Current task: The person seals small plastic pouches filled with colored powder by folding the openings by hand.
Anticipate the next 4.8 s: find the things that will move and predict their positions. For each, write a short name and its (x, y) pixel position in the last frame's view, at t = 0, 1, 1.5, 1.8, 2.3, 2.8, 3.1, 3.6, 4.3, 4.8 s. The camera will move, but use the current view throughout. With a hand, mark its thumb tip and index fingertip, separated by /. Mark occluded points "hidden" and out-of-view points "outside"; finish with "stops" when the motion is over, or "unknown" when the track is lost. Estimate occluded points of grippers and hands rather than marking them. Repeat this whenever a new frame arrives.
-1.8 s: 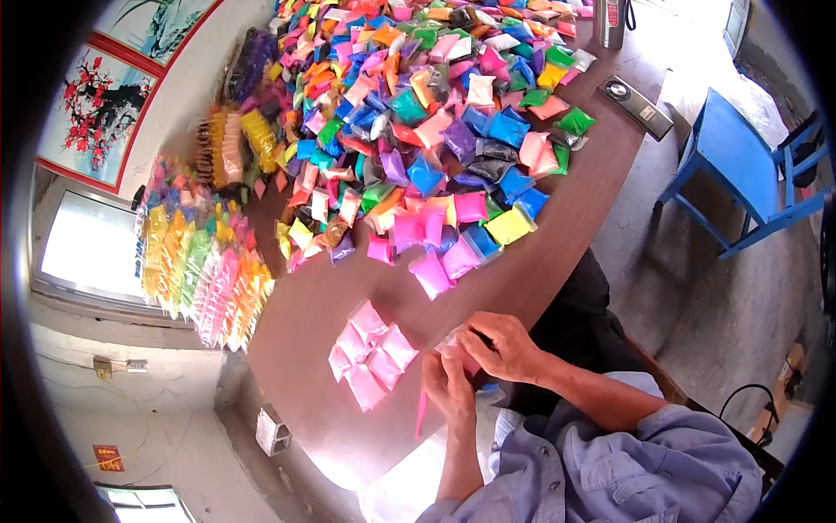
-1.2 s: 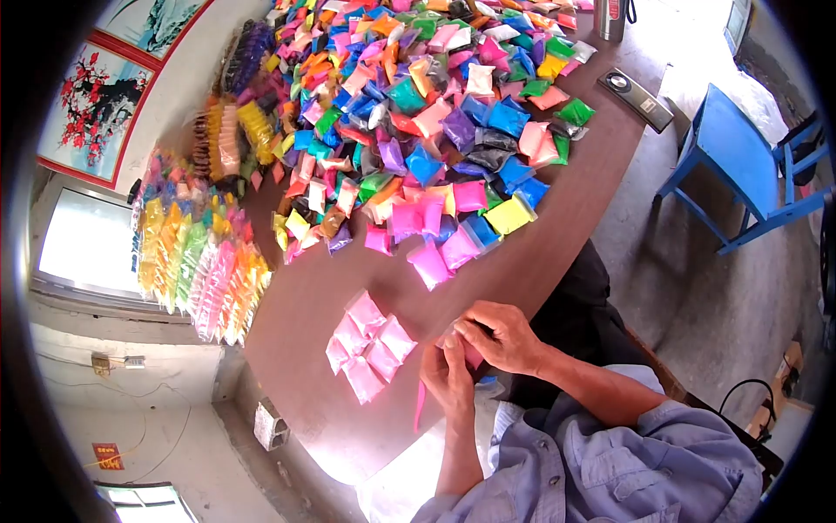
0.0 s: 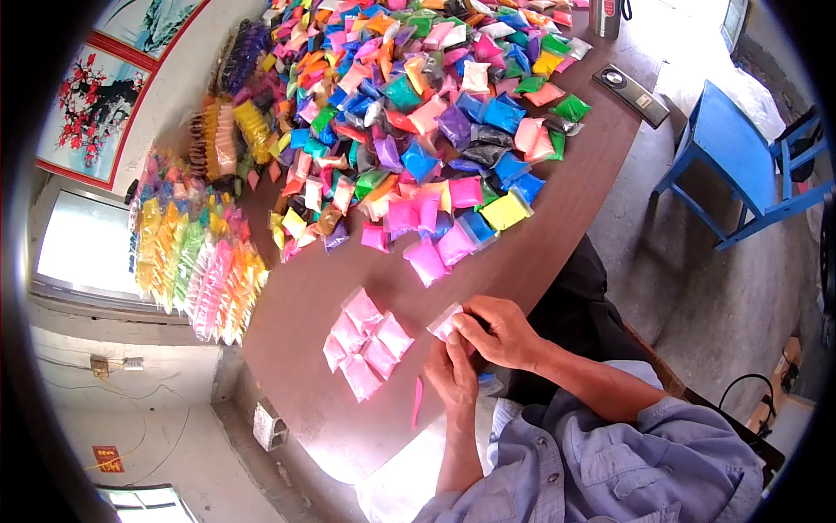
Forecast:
light pink powder pouch: (448, 326) (450, 327) (460, 340) (461, 343) (461, 345) (460, 345) (453, 337) (448, 328) (445, 325) (445, 319)
left hand: (452, 333)/(457, 325) (444, 333)/(453, 326) (445, 333)/(457, 340) (442, 334)/(455, 348) (444, 335)/(452, 336) (443, 336)/(447, 332) (450, 334)/(454, 324) (452, 332)/(458, 327) (454, 335)/(457, 327) (455, 333)/(462, 338)

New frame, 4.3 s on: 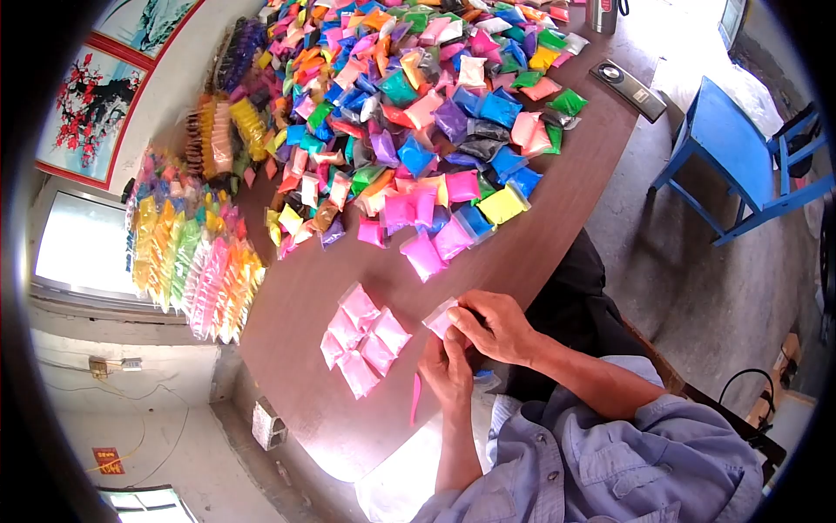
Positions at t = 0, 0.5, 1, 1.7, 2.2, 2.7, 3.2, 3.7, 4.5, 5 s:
light pink powder pouch: (443, 320) (442, 313) (444, 317) (459, 335) (464, 342) (450, 325) (463, 304) (454, 320) (463, 336) (450, 321)
left hand: (452, 330)/(455, 322) (453, 328)/(459, 333) (450, 327)/(455, 330) (447, 327)/(452, 323) (443, 330)/(451, 330) (455, 329)/(456, 324) (470, 336)/(445, 320) (451, 331)/(449, 324) (443, 329)/(448, 325) (457, 327)/(457, 326)

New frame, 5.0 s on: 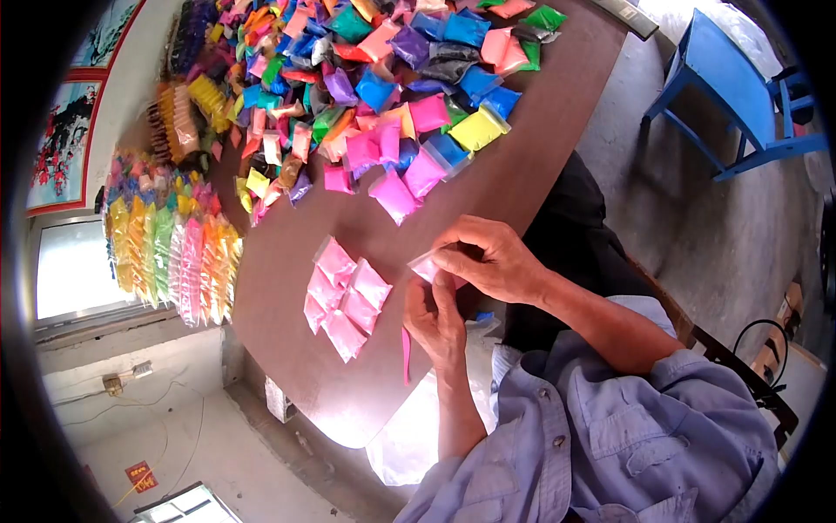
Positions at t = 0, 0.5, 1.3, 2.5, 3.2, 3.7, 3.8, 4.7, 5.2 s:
light pink powder pouch: (428, 267) (433, 254) (437, 262) (439, 281) (427, 266) (427, 259) (427, 255) (426, 253) (430, 264)
left hand: (438, 273)/(439, 272) (440, 271)/(437, 262) (436, 273)/(439, 269) (413, 278)/(426, 276) (427, 273)/(435, 269) (433, 271)/(436, 267) (436, 272)/(439, 267) (436, 272)/(431, 263) (427, 271)/(429, 265)

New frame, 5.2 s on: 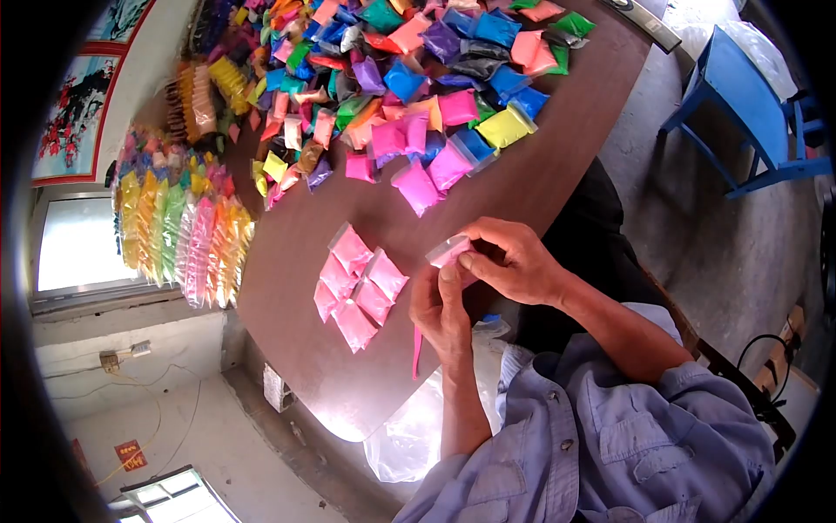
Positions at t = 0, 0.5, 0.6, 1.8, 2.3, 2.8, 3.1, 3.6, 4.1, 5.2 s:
light pink powder pouch: (452, 256) (457, 266) (457, 271) (453, 265) (462, 273) (463, 272) (450, 265) (444, 264) (444, 256) (455, 265)
left hand: (448, 263)/(450, 258) (444, 266)/(450, 264) (444, 267)/(449, 262) (463, 266)/(461, 277) (448, 267)/(456, 268) (442, 265)/(449, 264) (448, 266)/(453, 260) (448, 269)/(453, 267) (452, 270)/(454, 274) (446, 269)/(451, 264)

